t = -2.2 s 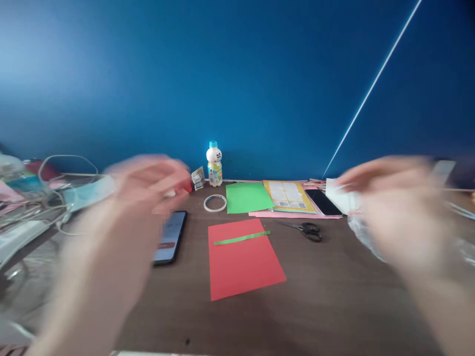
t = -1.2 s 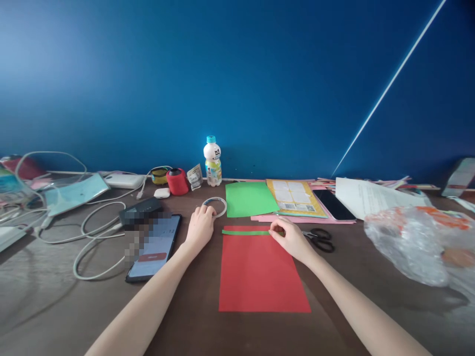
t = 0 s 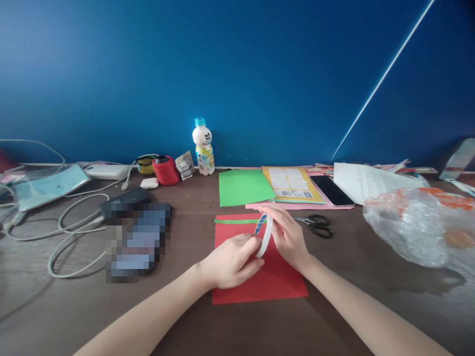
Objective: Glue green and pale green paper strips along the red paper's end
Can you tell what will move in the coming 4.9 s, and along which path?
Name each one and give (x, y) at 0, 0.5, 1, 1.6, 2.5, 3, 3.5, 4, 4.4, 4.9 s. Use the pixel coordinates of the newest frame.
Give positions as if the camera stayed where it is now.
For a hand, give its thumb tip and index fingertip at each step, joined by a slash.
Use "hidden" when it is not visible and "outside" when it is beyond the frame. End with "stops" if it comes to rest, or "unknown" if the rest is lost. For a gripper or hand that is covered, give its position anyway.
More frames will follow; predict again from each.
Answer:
white double-sided tape roll: (263, 235) (265, 240) (269, 251) (265, 245) (238, 222) (238, 224) (236, 225) stops
left hand: (261, 259)/(259, 261) (259, 258)/(268, 270) (260, 256)/(268, 258) (271, 277)/(282, 276) (250, 238)/(247, 250) (249, 240)/(246, 250) (251, 241)/(245, 250) (251, 240)/(244, 250) (252, 241)/(246, 252) (248, 233)/(246, 246)
right hand: (272, 220)/(259, 207) (267, 225)/(257, 208) (265, 230)/(252, 220) (262, 224)/(254, 212) (260, 231)/(252, 216) (254, 235)/(252, 225) (253, 235)/(248, 225) (253, 235)/(247, 223) (253, 234)/(255, 230) (256, 231)/(247, 226)

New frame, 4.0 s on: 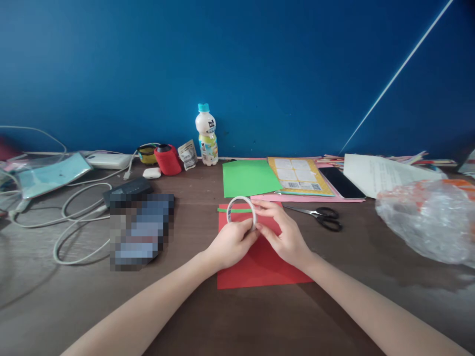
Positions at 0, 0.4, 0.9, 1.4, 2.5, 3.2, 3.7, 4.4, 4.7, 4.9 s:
white double-sided tape roll: (241, 216) (242, 216) (239, 216) (238, 216) (234, 202) (196, 201) stops
left hand: (257, 231)/(249, 241) (258, 232)/(251, 243) (254, 224)/(251, 237) (247, 226)/(245, 236) (231, 205)/(232, 223) (222, 202)/(222, 205) (216, 199)/(225, 201) (234, 213)/(231, 211) (226, 211)/(231, 214) (230, 210)/(233, 212)
right hand: (259, 225)/(253, 214) (259, 224)/(261, 220) (263, 222)/(253, 216) (263, 223)/(254, 222) (267, 223)/(264, 225) (263, 218)/(252, 209) (262, 219)/(254, 207) (262, 219)/(253, 206) (264, 217)/(254, 207) (263, 216)/(258, 212)

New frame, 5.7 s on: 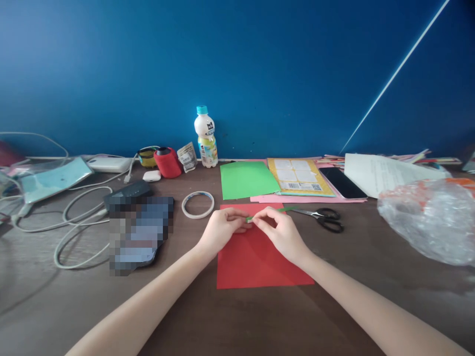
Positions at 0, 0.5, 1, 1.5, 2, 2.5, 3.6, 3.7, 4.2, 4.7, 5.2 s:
white double-sided tape roll: (198, 205) (198, 205) (198, 205) (198, 205) (198, 205) (198, 205) (198, 205) (198, 205) (198, 205) (209, 198) (245, 201)
green paper strip: (267, 217) (267, 218) (267, 217) (267, 217) (268, 212) (268, 213) (267, 218) (267, 218) (253, 221) (244, 230) (244, 234)
left hand: (245, 220)/(249, 217) (247, 220)/(253, 217) (249, 221)/(254, 217) (250, 221)/(255, 216) (249, 222)/(254, 215) (244, 220)/(250, 214) (245, 223)/(247, 228) (242, 222)/(244, 228) (217, 209)/(216, 215) (217, 206)/(216, 208) (230, 206)/(232, 209)
right hand: (255, 219)/(254, 224) (255, 221)/(256, 224) (255, 220)/(257, 224) (255, 219)/(259, 224) (255, 219)/(262, 220) (257, 218)/(252, 216) (257, 220)/(256, 225) (257, 221)/(256, 225) (264, 220)/(262, 225) (254, 227)/(253, 228) (264, 213)/(263, 197)

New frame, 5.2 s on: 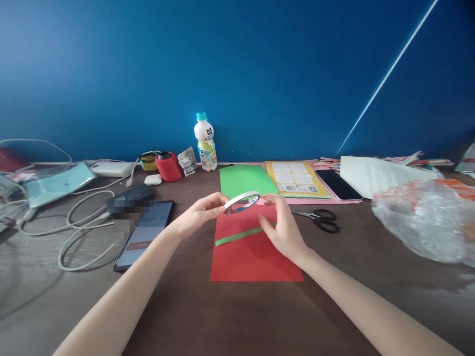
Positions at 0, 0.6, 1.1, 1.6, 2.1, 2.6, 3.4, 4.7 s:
white double-sided tape roll: (242, 203) (253, 211) (236, 209) (235, 209) (233, 212) (220, 208) (204, 202) (200, 206)
left hand: (228, 207)/(231, 210) (240, 223)/(245, 222) (248, 226)/(247, 225) stops
right hand: (262, 215)/(260, 199) (263, 209)/(260, 207) (254, 228)/(247, 207) (256, 229)/(252, 215) (254, 223)/(250, 220) (256, 224)/(256, 228) (254, 230)/(249, 222) (260, 222)/(261, 218)

